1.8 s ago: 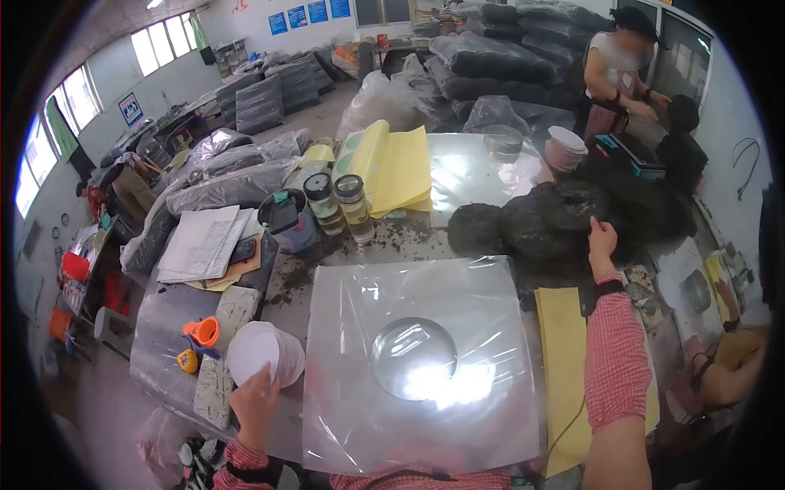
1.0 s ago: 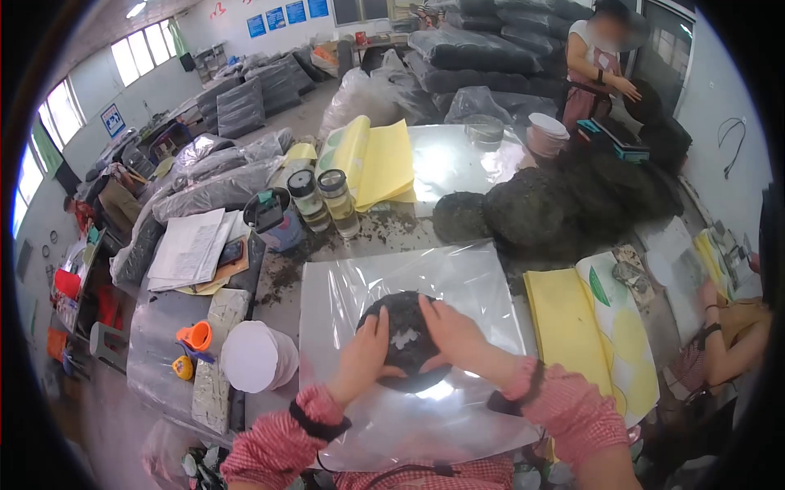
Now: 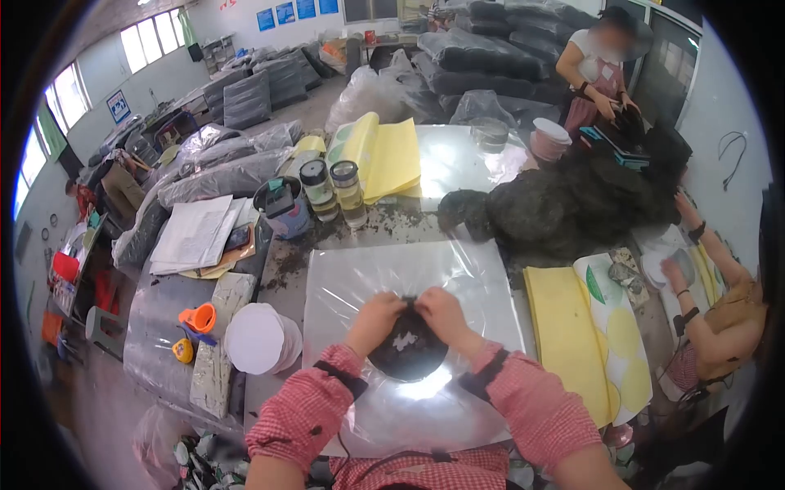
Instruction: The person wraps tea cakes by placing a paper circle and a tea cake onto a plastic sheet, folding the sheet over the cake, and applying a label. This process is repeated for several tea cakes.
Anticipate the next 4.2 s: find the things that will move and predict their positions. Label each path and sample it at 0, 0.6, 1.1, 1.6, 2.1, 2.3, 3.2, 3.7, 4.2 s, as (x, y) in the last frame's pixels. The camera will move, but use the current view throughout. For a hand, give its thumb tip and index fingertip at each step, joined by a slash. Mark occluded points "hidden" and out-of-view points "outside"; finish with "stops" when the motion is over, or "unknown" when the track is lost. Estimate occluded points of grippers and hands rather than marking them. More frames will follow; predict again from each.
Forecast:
dark round tea cake: (407, 339) (406, 338) (406, 338) (405, 339) (413, 342) (418, 345) (415, 354) stops
clear plastic sheet: (408, 343) (409, 344) (409, 338) (401, 320) (410, 337) (413, 347) (415, 354) stops
round green and white label: hidden hidden hidden hidden hidden hidden (600, 279) (416, 350) (413, 352)
left hand: (400, 317)/(402, 307) (329, 397)/(318, 372) (410, 376)/(394, 352) (383, 339)/(365, 313) (411, 346)/(400, 328) (404, 345)/(398, 334) (426, 369)/(418, 334) (433, 375)/(427, 350) (378, 366)/(368, 346)
right hand: (416, 312)/(416, 304) (522, 347)/(532, 320) (433, 384)/(455, 342) (404, 350)/(410, 329) (430, 318)/(412, 313) (408, 334)/(402, 324) (590, 287)/(593, 284) (430, 385)/(437, 365) (392, 379)/(382, 342)

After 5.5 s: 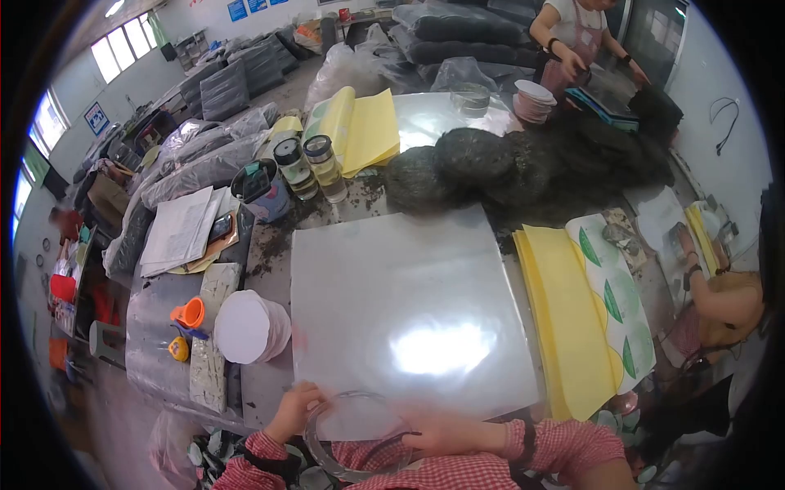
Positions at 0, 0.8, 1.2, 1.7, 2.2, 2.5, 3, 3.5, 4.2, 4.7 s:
dark round tea cake: (473, 156) (473, 156) (473, 156) (467, 150) (404, 252) (397, 303) stops
metal ring mold: (362, 437) (363, 371) (398, 311) stops
clear plastic sheet: (408, 321) (400, 325) (402, 315) (402, 315) (402, 315) (402, 315) (402, 315) (400, 319) (397, 287) (404, 284)
white paper circle: (243, 326) (243, 326) (241, 322) (235, 322) (403, 310) hidden hidden hidden hidden hidden
left hand: (332, 417)/(330, 410) (324, 404)/(322, 399) (264, 344)/(250, 328) (256, 345)/(251, 335) (401, 359)/(402, 349) (395, 326)/(379, 282) (395, 333)/(389, 291) (347, 411)/(344, 398) (406, 333)/(390, 318) (380, 303)/(369, 278)
right hand: (408, 445)/(395, 409) (404, 393)/(401, 381) (471, 443)/(453, 427) (498, 168)/(487, 154) (464, 283)/(454, 264) (412, 339)/(411, 284) (414, 329)/(403, 293) (472, 385)/(468, 362) (425, 330)/(457, 289) (383, 313)/(390, 313)

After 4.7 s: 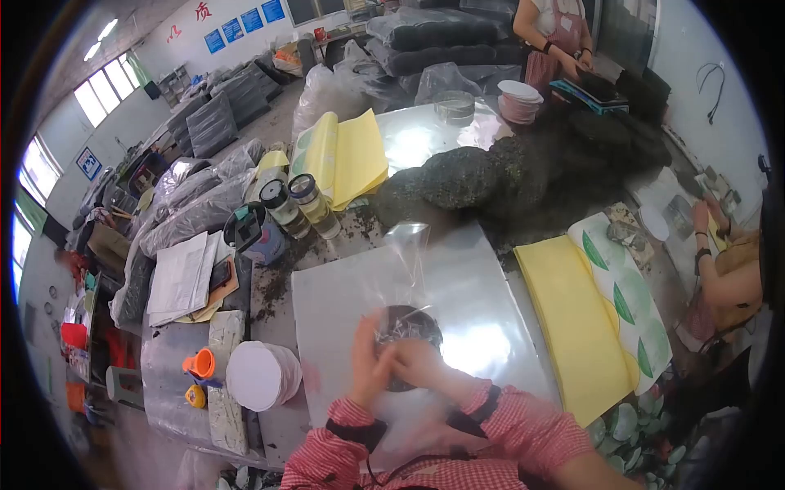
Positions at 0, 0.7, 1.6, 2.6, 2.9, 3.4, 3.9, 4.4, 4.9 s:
dark round tea cake: (405, 347) (402, 348) (400, 352) (400, 352) (400, 352) (400, 352) (347, 434) hidden hidden
metal ring mold: (405, 348) (405, 348) (405, 348) (405, 348) (405, 348) (401, 354) (426, 402) (400, 407) (429, 429)
clear plastic sheet: (406, 322) (400, 345) (400, 352) (400, 352) (400, 352) (400, 352) (347, 434) hidden hidden
round green and white label: hidden hidden (653, 346) (668, 316) (392, 355) (395, 353) (340, 436) hidden hidden
left hand: (383, 345)/(369, 321) (400, 354)/(382, 336) (390, 356)/(397, 329) (412, 360)/(403, 329) (422, 371)/(411, 342) (363, 370)/(351, 350) (409, 423)/(389, 389) (360, 459)/(347, 452) (361, 462)/(355, 451)
right hand: (388, 355)/(395, 352) (392, 369)/(391, 360) (638, 368)/(645, 362) (649, 336)/(659, 326) (413, 393)/(406, 349) (383, 383)/(364, 352) (386, 410)/(374, 391) (433, 434)/(427, 406) (467, 455)/(471, 438)

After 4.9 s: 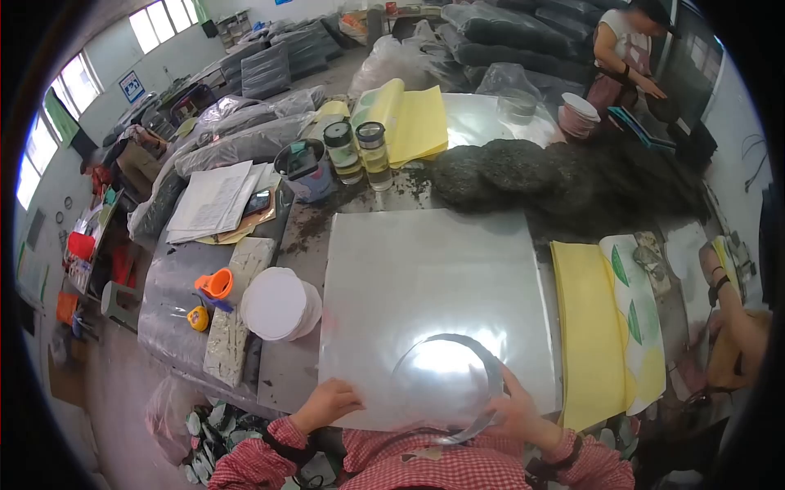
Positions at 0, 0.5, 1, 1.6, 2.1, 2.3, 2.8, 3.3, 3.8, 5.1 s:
dark round tea cake: (513, 164) (513, 164) (513, 164) (517, 154) (440, 297) (433, 302) (433, 304) (438, 303) (438, 303) (443, 318)
metal ring mold: (448, 388) (383, 417) (439, 312) stops
clear plastic sheet: (432, 321) (438, 316) (433, 313) (433, 313) (433, 313) (433, 313) (433, 313) (442, 314) (431, 287) (441, 317)
white paper circle: (273, 304) (273, 304) (273, 301) (407, 288) hidden hidden hidden hidden hidden hidden
left hand: (360, 416)/(357, 403) (354, 379)/(360, 372) (302, 328)/(291, 308) (405, 331)/(411, 318) (423, 329)/(421, 294) (427, 332)/(428, 272) (428, 332)/(431, 295) (409, 427)/(415, 416) (450, 331)/(432, 309) (443, 343)/(436, 298)
right hand: (475, 425)/(484, 407) (430, 432)/(428, 412) (587, 312)/(591, 304) (524, 178)/(520, 159) (452, 350)/(446, 300) (448, 322)/(447, 276) (446, 332)/(444, 307) (494, 428)/(492, 416) (473, 325)/(494, 295) (439, 336)/(436, 315)

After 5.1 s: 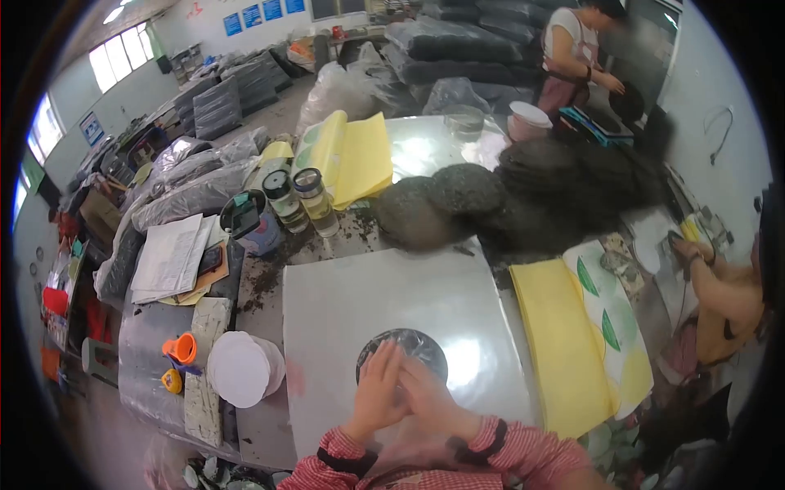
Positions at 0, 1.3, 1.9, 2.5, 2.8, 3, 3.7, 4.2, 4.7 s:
dark round tea cake: (401, 369) (399, 370) (399, 370) (399, 370) (397, 369) (336, 426) hidden hidden hidden
metal ring mold: (401, 370) (401, 370) (401, 370) (399, 371) (447, 391) (424, 413) (383, 458) (391, 358) (391, 358)
clear plastic sheet: (401, 365) (399, 370) (399, 370) (399, 370) (397, 369) (336, 426) hidden hidden hidden
round green and white label: hidden (620, 323) (444, 359) (397, 369) (394, 370) (334, 428) hidden hidden hidden
right hand: (399, 387)/(393, 368) (603, 339)/(611, 333) (467, 392)/(480, 355) (379, 398)/(366, 360) (386, 388)/(382, 350) (383, 410)/(380, 386) (415, 480)/(416, 459) (434, 431)/(429, 410) (467, 226)/(461, 199)

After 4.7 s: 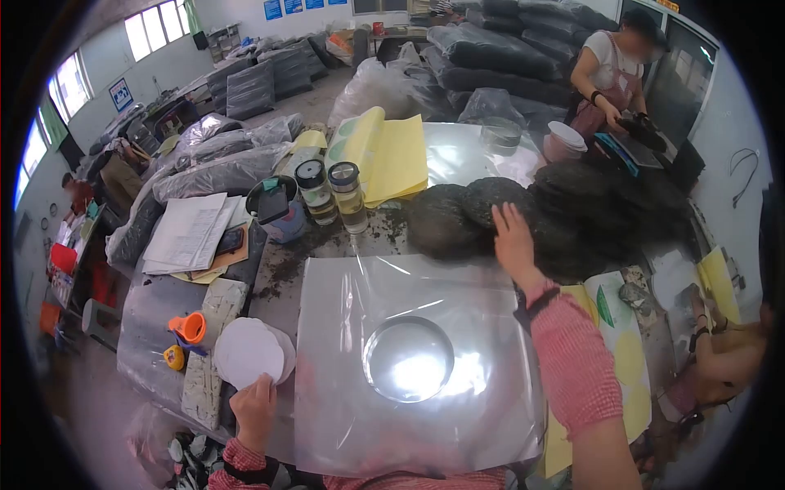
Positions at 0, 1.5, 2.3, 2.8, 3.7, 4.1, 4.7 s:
dark round tea cake: (497, 202) (406, 356) (407, 366) (410, 367) (410, 367) (410, 372) (416, 372)
left hand: (270, 387)/(265, 379) (396, 383)/(402, 346) (370, 447)/(356, 420) (421, 390)/(403, 366) (417, 377)/(397, 333) (415, 377)/(414, 361) (429, 388)/(420, 351)
right hand: (499, 242)/(497, 214) (416, 357)/(418, 345) (511, 386)/(530, 360) (432, 363)/(459, 330) (429, 345)/(440, 317) (430, 352)/(427, 354) (590, 317)/(594, 310)

